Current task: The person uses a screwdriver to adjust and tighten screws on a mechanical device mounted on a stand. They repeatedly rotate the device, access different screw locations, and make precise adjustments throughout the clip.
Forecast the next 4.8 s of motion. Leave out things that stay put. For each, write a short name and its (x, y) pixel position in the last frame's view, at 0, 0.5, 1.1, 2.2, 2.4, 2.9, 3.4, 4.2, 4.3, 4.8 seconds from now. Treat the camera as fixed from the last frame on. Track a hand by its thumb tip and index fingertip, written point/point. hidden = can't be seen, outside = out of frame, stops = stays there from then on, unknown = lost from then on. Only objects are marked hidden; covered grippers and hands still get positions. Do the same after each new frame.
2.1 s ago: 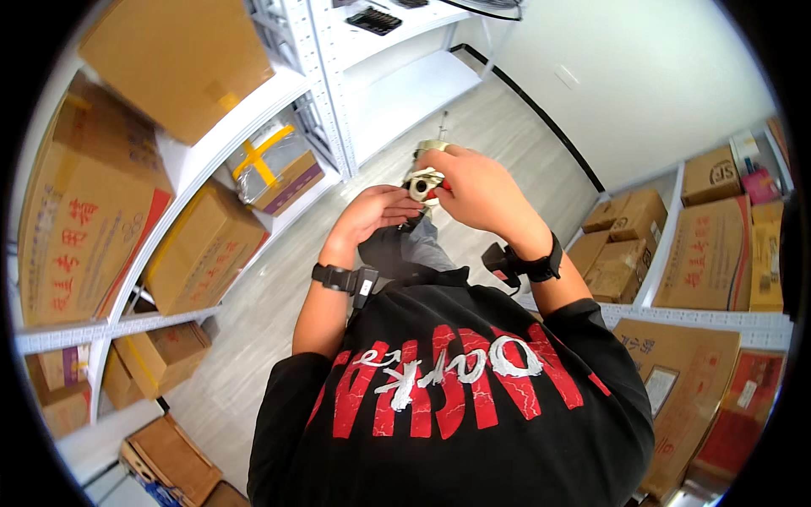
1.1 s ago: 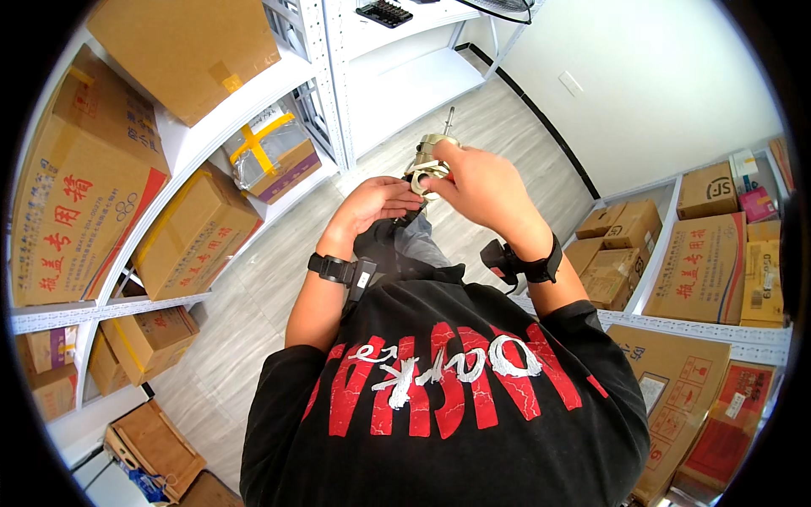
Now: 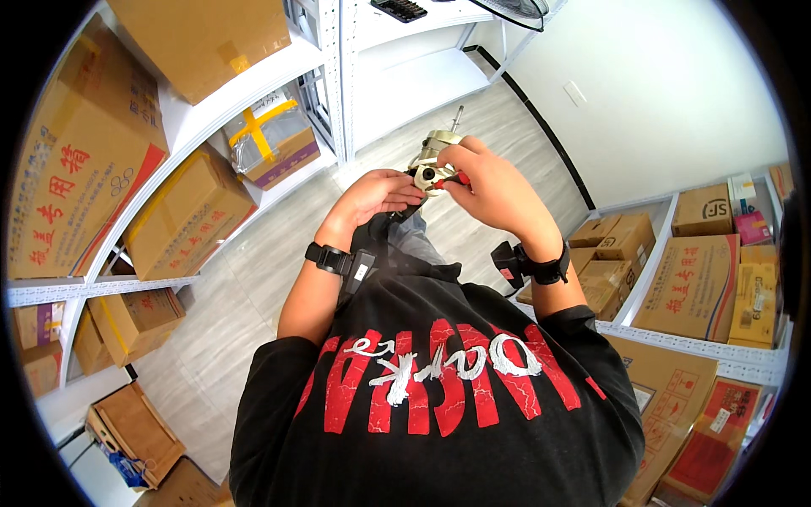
right hand: (451, 183)/(442, 165) (459, 183)/(450, 163) (455, 180)/(451, 159) (442, 178)/(443, 160) (434, 187)/(434, 169) (438, 187)/(437, 162) (434, 180)/(436, 161) (431, 186)/(430, 168) (435, 194)/(431, 175) (433, 182)/(433, 164)

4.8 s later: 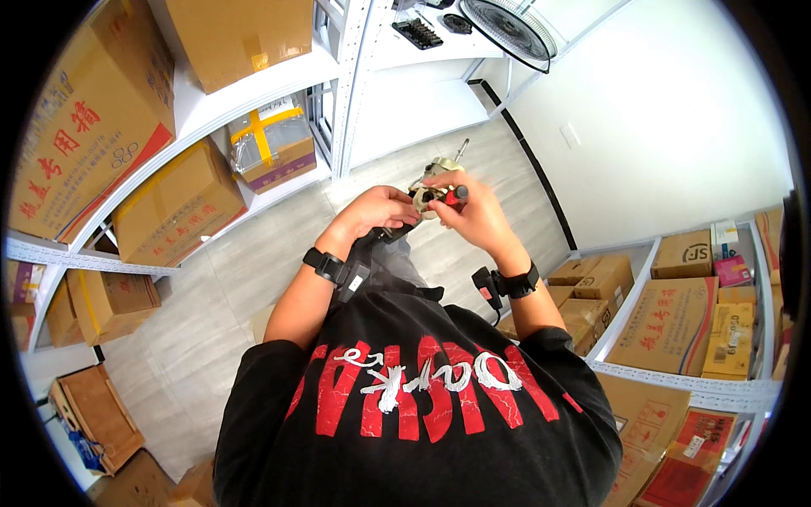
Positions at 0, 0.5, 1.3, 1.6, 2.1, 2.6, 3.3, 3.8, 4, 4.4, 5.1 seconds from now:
red and black screwdriver: (454, 195) (434, 202) (426, 208) (429, 203) (438, 204) (521, 186) (596, 187) (583, 141) (561, 97) (505, 42) (436, 27)
left hand: (414, 209)/(414, 204) (416, 213)/(411, 205) (413, 212)/(409, 202) (413, 209)/(408, 202) (413, 208)/(409, 202) (353, 216)/(354, 217) (400, 255)/(404, 268) (449, 168)/(449, 176) (439, 113)/(441, 122) (416, 78)/(412, 83) (409, 61)/(402, 54)
right hand: (433, 205)/(435, 189) (426, 213)/(433, 204) (422, 219)/(422, 208) (420, 214)/(423, 203) (434, 213)/(427, 201) (512, 194)/(515, 184) (592, 190)/(592, 184) (582, 146)/(583, 138) (561, 101)/(560, 94) (509, 48)/(505, 41) (444, 26)/(436, 24)

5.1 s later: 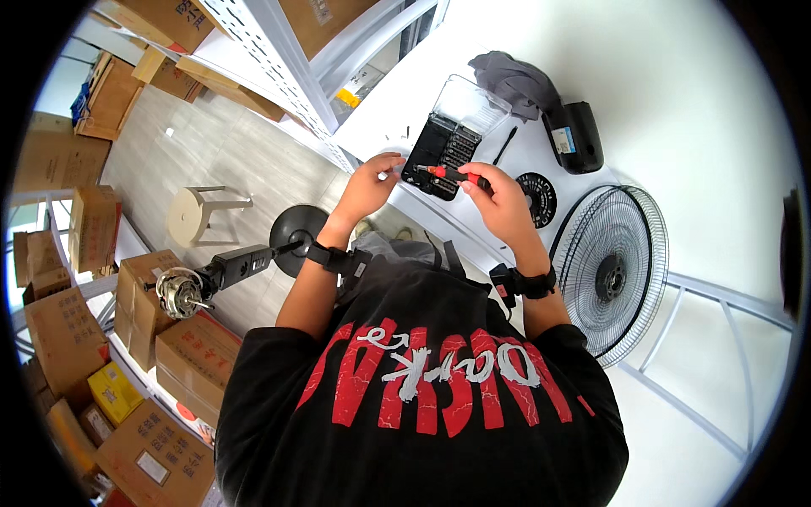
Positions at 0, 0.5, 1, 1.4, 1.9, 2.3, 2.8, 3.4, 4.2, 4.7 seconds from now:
red and black screwdriver: (454, 175) (449, 174) (447, 173) (445, 173) (454, 171) (459, 170) (444, 165) (305, 224) (196, 390) (164, 365)
small screw: hidden (406, 172) (404, 171) (405, 170) (407, 166) (410, 167) (348, 205) (269, 261) (205, 407) (170, 375)
left hand: (396, 175)/(404, 160) (400, 177)/(408, 167) (400, 176)/(407, 167) (402, 175)/(408, 165) (408, 175)/(411, 163) (412, 174)/(411, 164) (400, 168)/(401, 163) (276, 265)/(274, 260) (207, 411)/(205, 405) (173, 378)/(171, 373)
right hand: (465, 186)/(464, 172) (459, 184)/(460, 171) (459, 183)/(459, 169) (458, 181)/(458, 168) (466, 181)/(465, 168) (470, 182)/(470, 168) (468, 169)/(462, 157) (319, 210)/(313, 205) (190, 388)/(187, 380) (164, 360)/(157, 356)

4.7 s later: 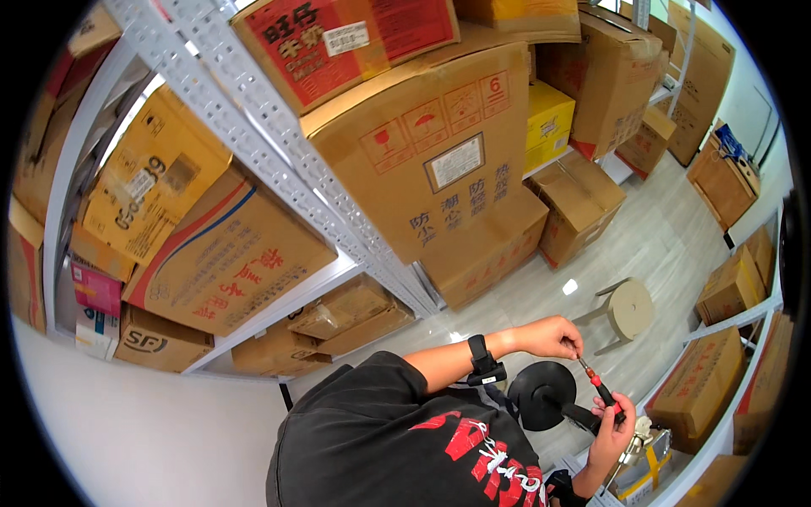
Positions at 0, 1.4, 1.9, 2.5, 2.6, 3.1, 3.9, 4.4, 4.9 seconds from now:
red and black screwdriver: (601, 388) (675, 425) (680, 441) (663, 445) (658, 452) (628, 462) (652, 449) stops
fan motor on black pedestal stand: (637, 437) (637, 437) (637, 437) (637, 437) (637, 437) (637, 437) (617, 454) stops
small screw: (577, 354) (675, 385) (680, 418) (662, 434) (659, 439) (648, 447) hidden hidden hidden
left hand: (573, 358)/(578, 356) (679, 376)/(678, 382) (685, 415)/(680, 423) (667, 433)/(660, 432) (665, 437)/(658, 437) (644, 444)/(637, 443) (633, 434)/(625, 437) stops
right hand: (608, 407)/(615, 394) (673, 422)/(680, 421) (681, 446)/(677, 453) (665, 449)/(658, 458) (660, 455)/(652, 464) (628, 465)/(620, 473) (657, 441)/(651, 453) stops

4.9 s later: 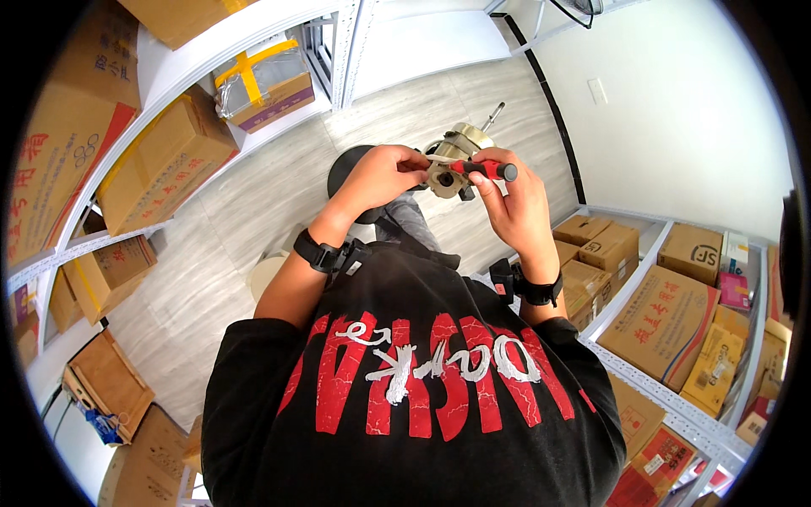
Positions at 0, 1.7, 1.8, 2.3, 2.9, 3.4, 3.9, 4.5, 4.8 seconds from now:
red and black screwdriver: (482, 169) (477, 156) (481, 154) (480, 155) (468, 158) (468, 157) (462, 154) (462, 146) (473, 148)
fan motor on black pedestal stand: (461, 152) (451, 177) stops
left hand: (424, 175)/(426, 165) (452, 166)/(466, 153) (455, 165)/(467, 153) (457, 165)/(468, 150) (461, 174)/(466, 159) (461, 172)/(462, 156) (457, 171)/(466, 152) (462, 168)/(459, 149) (459, 164)/(461, 145)
right hand: (468, 176)/(480, 159) (454, 162)/(474, 144) (460, 164)/(474, 140) (458, 160)/(476, 138) (465, 171)/(470, 144) (463, 170)/(464, 144) (462, 168)/(464, 140) (463, 158)/(459, 137) (460, 159)/(472, 140)

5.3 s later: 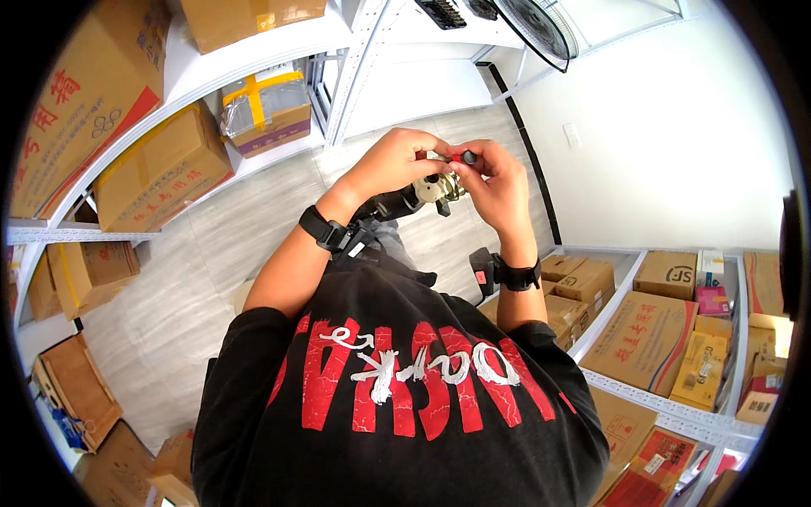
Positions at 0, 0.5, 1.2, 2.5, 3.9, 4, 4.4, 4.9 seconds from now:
red and black screwdriver: (461, 157) (458, 162) (466, 175) (568, 201) (560, 65) (550, 49) (503, 5) outside
left hand: (449, 169)/(453, 155) (405, 164)/(408, 159) (410, 196)/(419, 190) (319, 190)/(316, 187) (411, 29)/(404, 23) (413, 29)/(407, 23) (410, 33)/(407, 31) (422, 38)/(420, 34)
right hand: (451, 166)/(458, 151) (455, 169)/(457, 155) (462, 181)/(462, 167) (572, 200)/(571, 192) (564, 66)/(562, 61) (555, 51)/(554, 44) (511, 8)/(508, 1) outside

